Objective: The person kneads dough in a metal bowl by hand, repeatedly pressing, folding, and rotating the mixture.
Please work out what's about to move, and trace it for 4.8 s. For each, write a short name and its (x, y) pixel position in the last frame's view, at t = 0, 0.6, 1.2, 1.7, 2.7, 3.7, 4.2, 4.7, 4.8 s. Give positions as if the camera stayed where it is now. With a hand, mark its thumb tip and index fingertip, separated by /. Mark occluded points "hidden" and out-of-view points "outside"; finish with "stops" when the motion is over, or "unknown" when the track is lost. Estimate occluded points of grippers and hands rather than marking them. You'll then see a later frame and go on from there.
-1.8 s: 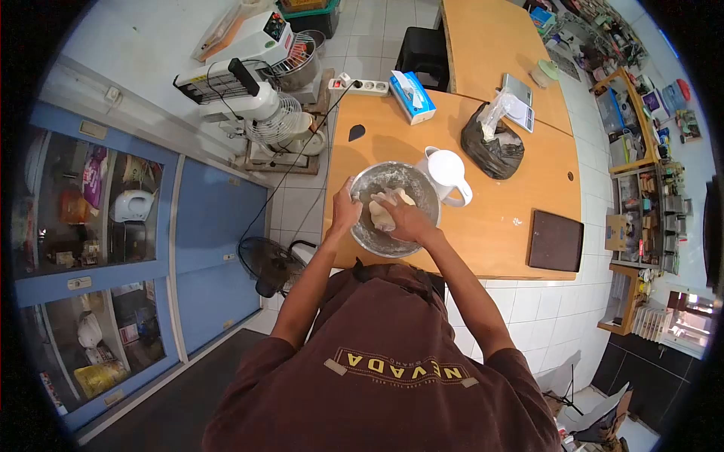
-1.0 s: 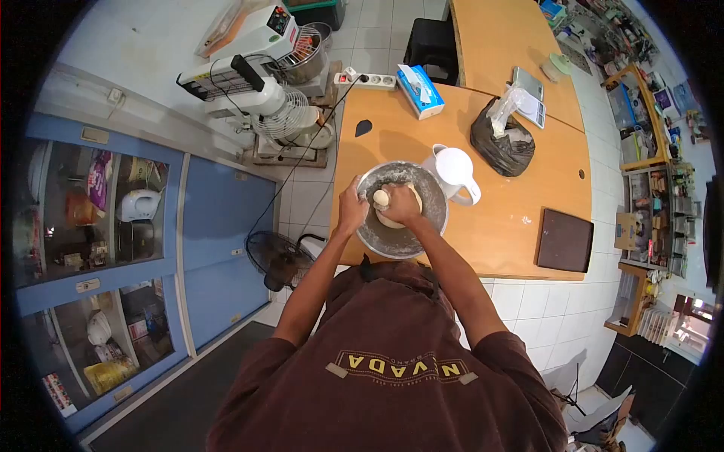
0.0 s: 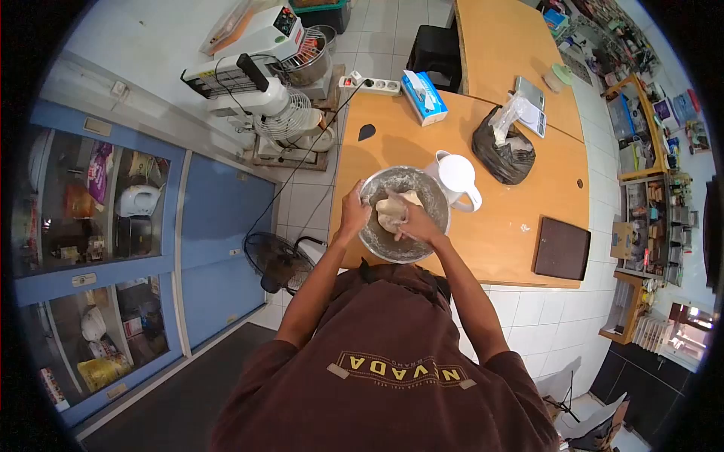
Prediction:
right hand: (387, 224)/(387, 198) (385, 208)/(389, 192) (394, 234)/(399, 198) (383, 225)/(386, 193) (385, 222)/(388, 200) (389, 222)/(378, 201) (388, 224)/(382, 197) (388, 231)/(382, 205) (390, 233)/(384, 207)

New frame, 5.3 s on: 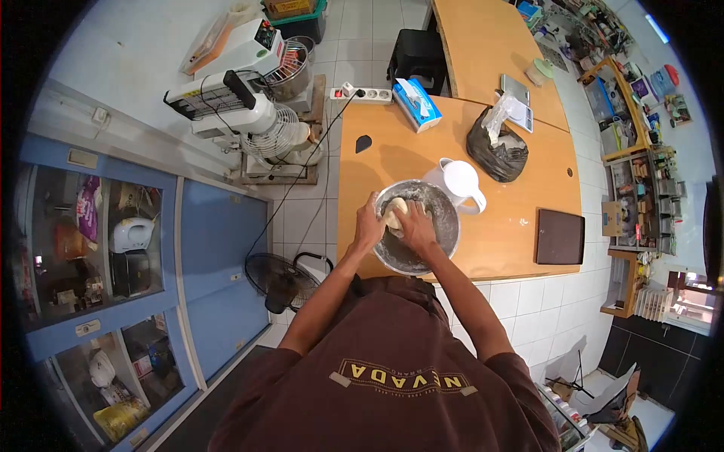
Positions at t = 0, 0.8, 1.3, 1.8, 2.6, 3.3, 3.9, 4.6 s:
pale dough ball: (400, 215) (408, 234) (404, 231) (403, 225) (406, 210) (403, 224) (403, 221) (404, 237)
right hand: (396, 231)/(394, 209) (408, 252)/(411, 227) (396, 241)/(399, 214) (396, 234)/(401, 211) (402, 214)/(417, 199) (398, 234)/(400, 209) (395, 214)/(404, 206) (397, 243)/(406, 221)

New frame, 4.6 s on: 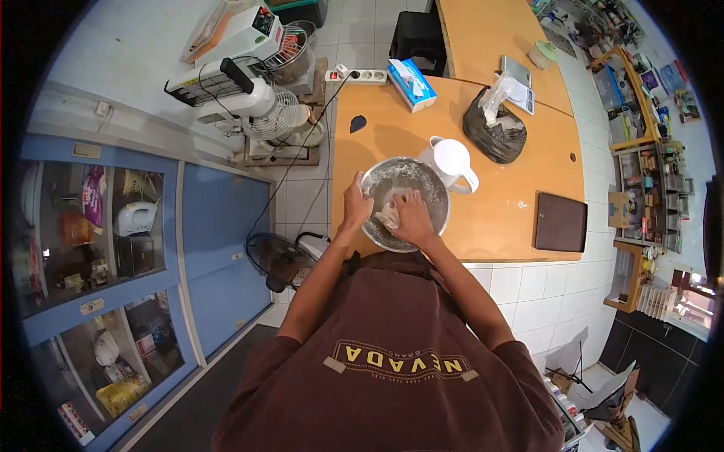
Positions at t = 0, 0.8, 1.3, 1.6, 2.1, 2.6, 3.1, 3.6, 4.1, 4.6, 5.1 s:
pale dough ball: (391, 215) (396, 199) (394, 204) (387, 202) (396, 193) (397, 205) (393, 198) (402, 200) (406, 200) (406, 204) (407, 211)
left hand: (365, 194)/(362, 172) (365, 196)/(361, 175) (364, 194)/(358, 172) (363, 197)/(357, 174) (363, 197)/(357, 175) (363, 196)/(360, 175) (363, 198)/(356, 174) (365, 195)/(356, 172) (413, 220)/(413, 181) (410, 217)/(392, 176) (420, 224)/(414, 199)
right hand: (384, 220)/(394, 199) (400, 179)/(404, 180) (387, 208)/(401, 192) (377, 198)/(387, 188) (399, 179)/(405, 175) (390, 208)/(397, 189) (383, 186)/(389, 175) (438, 214)/(446, 200) stops

